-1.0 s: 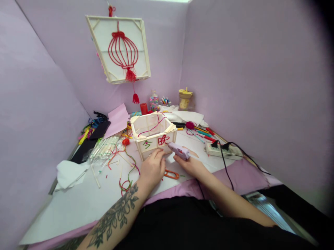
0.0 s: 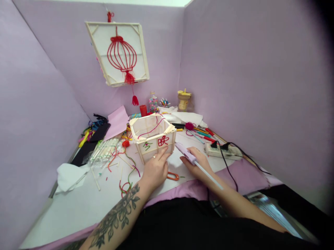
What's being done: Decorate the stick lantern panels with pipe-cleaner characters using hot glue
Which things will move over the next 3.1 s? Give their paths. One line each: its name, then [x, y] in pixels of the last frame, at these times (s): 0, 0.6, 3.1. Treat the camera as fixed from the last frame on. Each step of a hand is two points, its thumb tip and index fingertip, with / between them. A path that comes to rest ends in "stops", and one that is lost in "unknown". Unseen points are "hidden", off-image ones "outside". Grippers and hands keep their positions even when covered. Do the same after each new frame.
lilac hot glue gun: [186, 153] [184, 150] [195, 158]
right hand: [183, 157]/[184, 155] [190, 157]/[187, 147] [172, 149]/[166, 144]

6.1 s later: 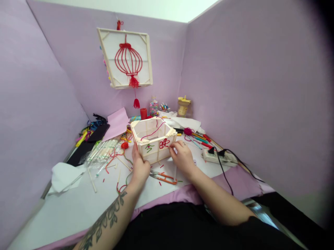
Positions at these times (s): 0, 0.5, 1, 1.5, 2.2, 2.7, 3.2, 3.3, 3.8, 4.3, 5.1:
stick lantern with green and red characters: [153, 140] [153, 140] [153, 141] [150, 140] [151, 134] stops
right hand: [171, 147]/[169, 148] [170, 146]/[169, 147] [175, 144]/[174, 142] [168, 146]/[168, 144] [172, 128]/[170, 131] [168, 126]/[169, 130] [170, 126]/[172, 130] [169, 126]/[171, 130] [168, 126]/[169, 128] stops

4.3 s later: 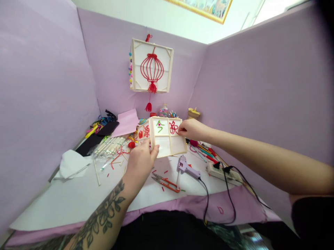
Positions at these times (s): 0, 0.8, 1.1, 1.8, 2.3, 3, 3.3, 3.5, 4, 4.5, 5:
stick lantern with green and red characters: [163, 137] [164, 137] [164, 137] [164, 137] [165, 136] [167, 143] [164, 142] stops
left hand: [156, 146]/[153, 146] [157, 147]/[154, 146] [157, 147]/[153, 146] [156, 146]/[153, 144] [153, 146]/[151, 145] [152, 157]/[147, 149] [149, 155]/[145, 151] [147, 159]/[143, 153] [170, 177]/[175, 169] [161, 171]/[163, 174] [168, 174]/[170, 176]
right hand: [180, 132]/[180, 135] [178, 134]/[179, 134] [178, 133]/[180, 134] [185, 127]/[181, 125] [182, 139]/[176, 133] [193, 155]/[191, 144] [194, 156]/[191, 146] [195, 163]/[187, 157] [178, 174]/[169, 176] [174, 178]/[165, 176] [173, 174]/[172, 169]

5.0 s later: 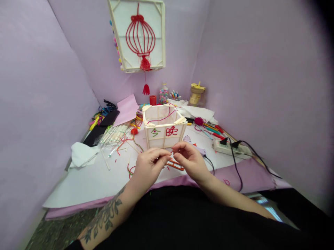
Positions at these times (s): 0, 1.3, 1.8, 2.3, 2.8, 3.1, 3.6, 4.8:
left hand: [168, 155]/[170, 156] [169, 166]/[166, 172] [157, 156]/[152, 166] [165, 161]/[165, 159] [174, 171]/[173, 170] [171, 170]/[172, 170] [170, 168]/[169, 170] [175, 174]/[181, 173]
right hand: [173, 154]/[173, 150] [166, 167]/[168, 161] [172, 160]/[169, 159] [172, 160]/[172, 158] [171, 166]/[170, 159] [170, 165]/[170, 159] [168, 165]/[167, 159] [182, 164]/[177, 167]

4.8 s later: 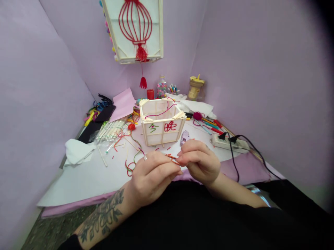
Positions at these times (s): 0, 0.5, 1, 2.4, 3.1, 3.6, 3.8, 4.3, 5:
left hand: [175, 170]/[182, 169] [176, 160]/[179, 161] [177, 160]/[178, 160] [171, 155]/[173, 153] [172, 157]/[173, 154] [173, 161]/[173, 158] [173, 161]/[172, 158] [149, 146]/[145, 146] [129, 127]/[130, 127]
right hand: [182, 160]/[177, 163] [178, 158]/[175, 157] [176, 157]/[174, 158] [177, 151]/[176, 151] [173, 152]/[173, 155] [172, 162]/[173, 162] [172, 161]/[173, 163] [197, 131]/[197, 134] [201, 138]/[192, 131]

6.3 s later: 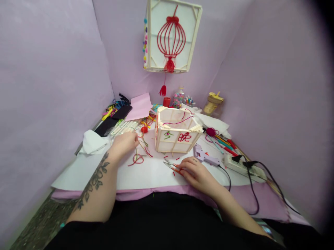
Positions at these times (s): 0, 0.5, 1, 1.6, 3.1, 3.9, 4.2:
small red yarn ball: [144, 130] [144, 130] [144, 130] [144, 130] [144, 130] [145, 127] [140, 118]
loose red yarn strand: [138, 158] [139, 154] [137, 157] [136, 154] stops
left hand: [137, 142]/[136, 143] [145, 151]/[147, 150] [146, 149]/[147, 151] [150, 145]/[149, 144] [136, 131]/[134, 133] [147, 130]/[144, 128] [143, 122]/[144, 117]
right hand: [182, 170]/[177, 170] [172, 184]/[165, 172] [164, 187]/[158, 176] [168, 175]/[166, 176] [145, 171]/[146, 165] [152, 175]/[152, 172] [159, 167]/[155, 160]

